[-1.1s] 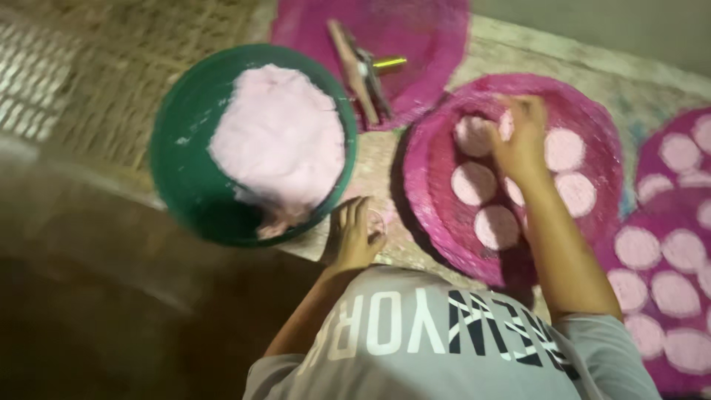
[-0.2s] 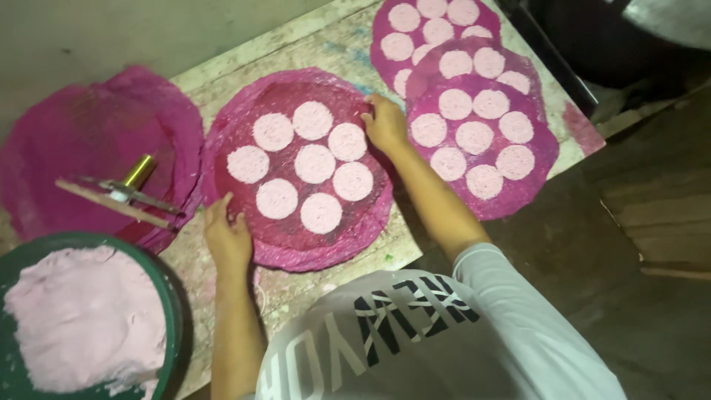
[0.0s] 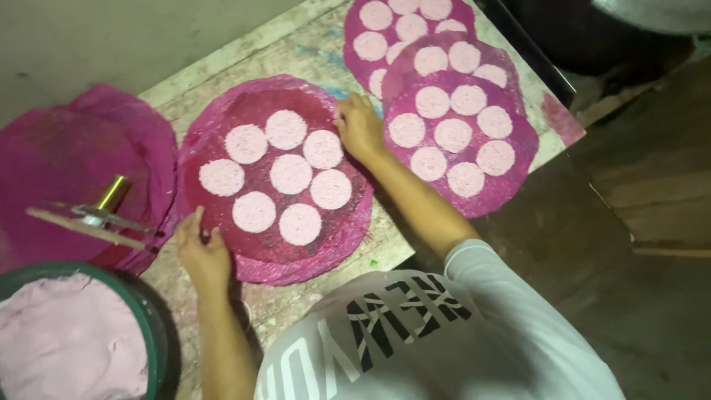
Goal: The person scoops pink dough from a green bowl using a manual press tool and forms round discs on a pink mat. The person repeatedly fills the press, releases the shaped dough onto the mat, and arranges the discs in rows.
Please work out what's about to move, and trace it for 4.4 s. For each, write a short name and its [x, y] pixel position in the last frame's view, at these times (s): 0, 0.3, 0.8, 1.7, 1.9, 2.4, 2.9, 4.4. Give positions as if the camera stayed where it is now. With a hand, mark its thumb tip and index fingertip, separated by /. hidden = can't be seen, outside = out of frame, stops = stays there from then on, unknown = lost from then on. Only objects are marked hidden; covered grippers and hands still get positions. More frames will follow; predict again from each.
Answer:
dark red mat with eight dough discs: [278, 176] [281, 155] [410, 25] [384, 44] stops
wooden dough press with brass cylinder: [96, 220] [96, 220] [96, 220] [96, 220] [96, 220] [113, 162] [226, 216] outside
thin white ring mold: [242, 308] [252, 299] hidden hidden [239, 282] [230, 276] [267, 215] [267, 215]
left hand: [214, 230]/[200, 208] [214, 205]/[198, 175] [341, 51]/[334, 19] [229, 258]/[210, 249] [253, 276]/[237, 268] [242, 300]/[237, 293] [224, 275]/[203, 246] outside
right hand: [334, 117]/[341, 116] [342, 94]/[346, 91] outside [282, 85]/[295, 84] [195, 177]/[181, 168] [154, 174]/[152, 154] [317, 232]/[314, 217] outside/[121, 380]

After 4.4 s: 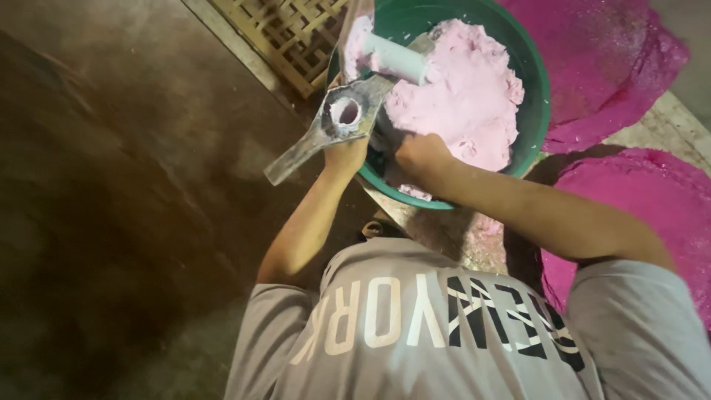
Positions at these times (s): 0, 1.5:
wooden dough press with brass cylinder: [349, 106] [452, 143]
dough scooping spoon: [386, 142] [525, 147]
left hand: [370, 108]/[351, 84] [442, 157]/[457, 107]
right hand: [392, 175]/[407, 159] [564, 160]/[545, 141]

